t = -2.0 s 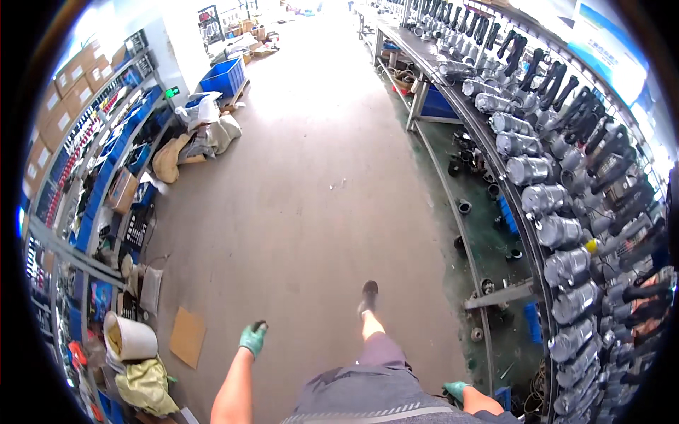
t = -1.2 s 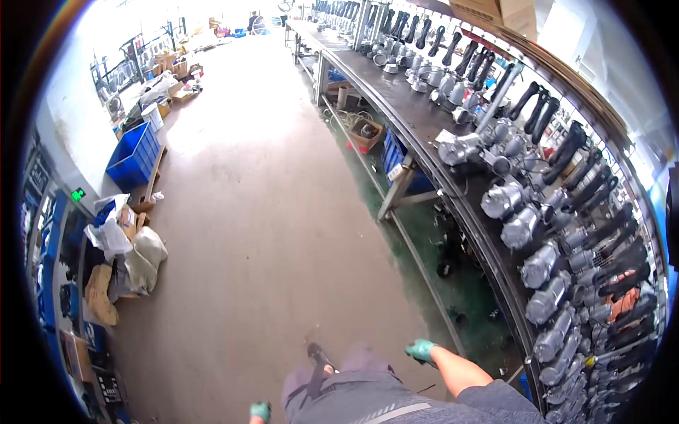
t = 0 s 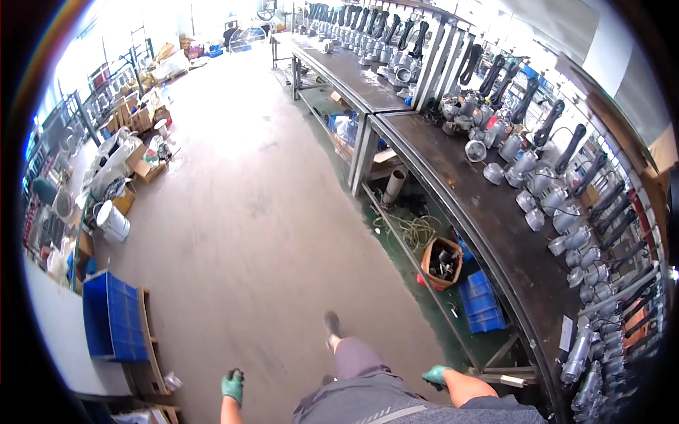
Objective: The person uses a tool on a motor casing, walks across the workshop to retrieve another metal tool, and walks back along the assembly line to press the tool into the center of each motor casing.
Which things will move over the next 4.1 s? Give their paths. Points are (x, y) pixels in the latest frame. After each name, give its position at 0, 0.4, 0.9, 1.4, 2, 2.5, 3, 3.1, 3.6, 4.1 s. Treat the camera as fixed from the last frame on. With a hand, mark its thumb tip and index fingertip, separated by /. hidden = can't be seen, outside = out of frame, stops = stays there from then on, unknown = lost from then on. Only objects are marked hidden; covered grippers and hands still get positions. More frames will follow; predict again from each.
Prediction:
dark cylindrical metal press tool: (437, 385) (364, 257) (311, 159) (276, 117) (254, 83) (236, 71) (221, 62) (220, 63) (216, 57) (217, 52)
left hand: (238, 372)/(241, 372) (225, 316)/(226, 319) (200, 204)/(202, 207) (192, 149)/(193, 151) (191, 110)/(191, 113) (183, 100)/(184, 101) (179, 88)/(178, 91) (179, 79)/(179, 81) (181, 76)/(181, 77) (191, 60)/(191, 61)
right hand: (423, 378)/(429, 383) (351, 247)/(356, 255) (299, 157)/(306, 163) (270, 116)/(274, 119) (249, 85)/(251, 86) (233, 73)/(234, 73) (218, 63)/(219, 64) (218, 64)/(219, 65) (215, 57)/(215, 58) (216, 52)/(216, 53)

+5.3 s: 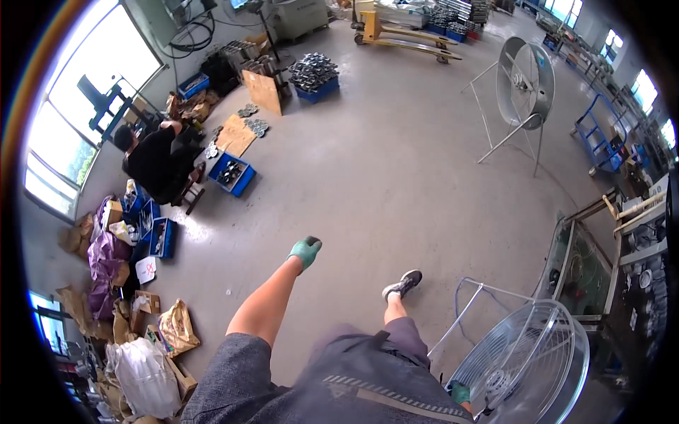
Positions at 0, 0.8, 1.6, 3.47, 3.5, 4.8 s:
dark cylindrical metal press tool: hidden (532, 262) (618, 171) (642, 196) (642, 196) (648, 207)
left hand: (316, 249)/(314, 247) (429, 156)/(427, 159) (545, 120)/(544, 122) (612, 167)/(611, 168) (611, 167)/(610, 168) (606, 159)/(605, 161)
right hand: (453, 380)/(451, 384) (533, 249)/(530, 254) (622, 175)/(620, 174) (645, 198)/(644, 199) (645, 198)/(644, 199) (651, 211)/(650, 211)

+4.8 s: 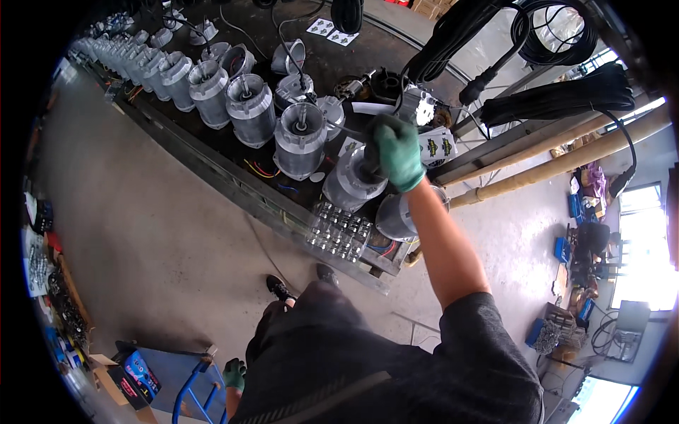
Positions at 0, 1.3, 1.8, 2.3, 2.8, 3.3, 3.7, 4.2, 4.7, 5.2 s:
dark cylindrical metal press tool: (372, 152) (302, 102) (304, 96) (241, 46) (250, 72) (238, 47) (194, 37) (203, 59) (206, 58) (198, 43)
left hand: (238, 362)/(237, 359) (186, 312)/(188, 310) (175, 282)/(177, 281) (172, 287)/(175, 285) (172, 290)/(175, 289) (163, 282)/(166, 281) (163, 285)/(166, 284) (152, 282)/(156, 283) (138, 272)/(141, 273) (114, 206)/(117, 208)
right hand: (382, 126)/(370, 132) (309, 81)/(299, 89) (315, 75)/(306, 83) (255, 24)/(243, 31) (255, 55)/(245, 62) (249, 21)/(237, 29) (204, 13)/(195, 21) (211, 43)/(203, 50) (215, 34)/(208, 39) (212, 25)/(207, 25)

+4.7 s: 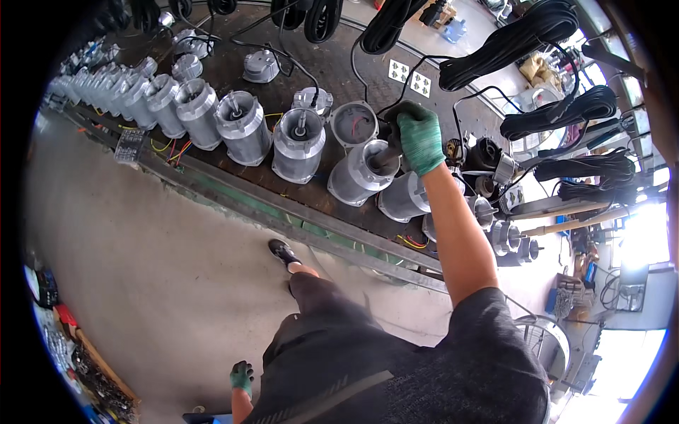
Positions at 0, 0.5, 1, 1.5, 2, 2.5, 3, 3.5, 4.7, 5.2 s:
dark cylindrical metal press tool: (394, 145) (404, 133) (308, 78) (295, 104) (313, 84) (237, 58) (229, 93) (218, 69) (198, 79) (149, 48)
left hand: (243, 363)/(244, 361) (184, 302)/(185, 301) (175, 279)/(176, 278) (180, 311)/(182, 310) (165, 281)/(168, 279) (169, 298)/(172, 298) (168, 303)/(171, 300) (159, 296)/(161, 293) (147, 305)/(150, 304) (128, 283)/(132, 284)
right hand: (402, 116)/(387, 116) (421, 112)/(409, 108) (319, 51)/(301, 52) (299, 85)/(287, 86) (325, 59)/(310, 56) (255, 28)/(241, 29) (229, 75)/(222, 78) (220, 47)/(211, 51) (197, 57)/(192, 60) (153, 27)/(147, 32)

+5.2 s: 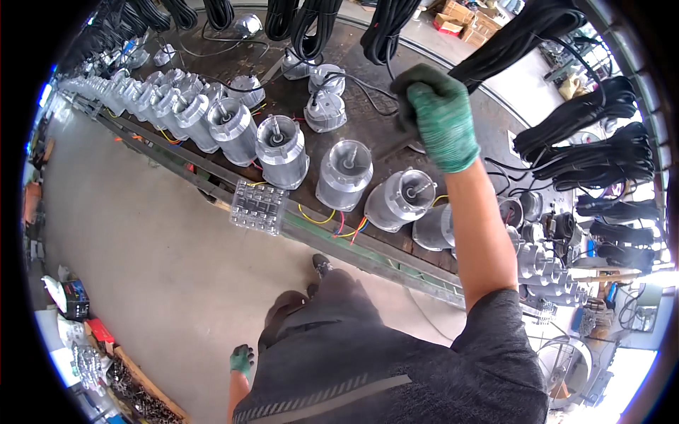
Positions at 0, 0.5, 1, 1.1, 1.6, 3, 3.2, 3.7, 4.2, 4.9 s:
dark cylindrical metal press tool: (406, 130) (347, 143) (350, 141) (354, 132) (270, 86) (212, 69) (197, 77) (209, 93) (190, 74) (171, 93)
left hand: (244, 347)/(246, 345) (226, 327)/(227, 325) (211, 313)/(213, 311) (209, 310)/(211, 308) (223, 330)/(225, 328) (189, 318)/(192, 317) (177, 313)/(180, 313) (171, 304)/(173, 304) (150, 271)/(154, 272) (170, 300)/(174, 301)
right hand: (408, 90)/(391, 89) (348, 112)/(335, 114) (353, 117)/(340, 117) (357, 103)/(344, 102) (273, 52)/(257, 58) (219, 35)/(208, 41) (201, 52)/(191, 58) (212, 74)/(205, 77) (196, 49)/(189, 52) (171, 69)/(169, 74)

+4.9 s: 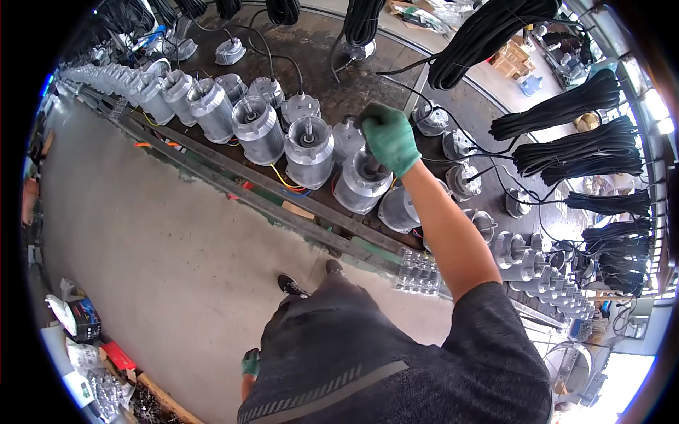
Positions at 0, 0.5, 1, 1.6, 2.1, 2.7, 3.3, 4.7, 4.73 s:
dark cylindrical metal press tool: (373, 153) (369, 152) (394, 130) (304, 102) (297, 112) (227, 69) (239, 94) (196, 74) (195, 72)
left hand: (255, 349)/(257, 347) (244, 342)/(246, 340) (240, 340)/(242, 339) (197, 301)/(200, 300) (189, 281)/(192, 280) (182, 273)/(185, 273) (181, 282)/(184, 282) (160, 283)/(163, 283) (158, 284)/(162, 284)
right hand: (373, 116)/(361, 118) (366, 123)/(356, 126) (390, 88)/(375, 89) (306, 77)/(291, 78) (305, 95)/(292, 96) (241, 47)/(227, 49) (241, 79)/(235, 81) (197, 53)/(191, 58) (196, 52)/(190, 57)

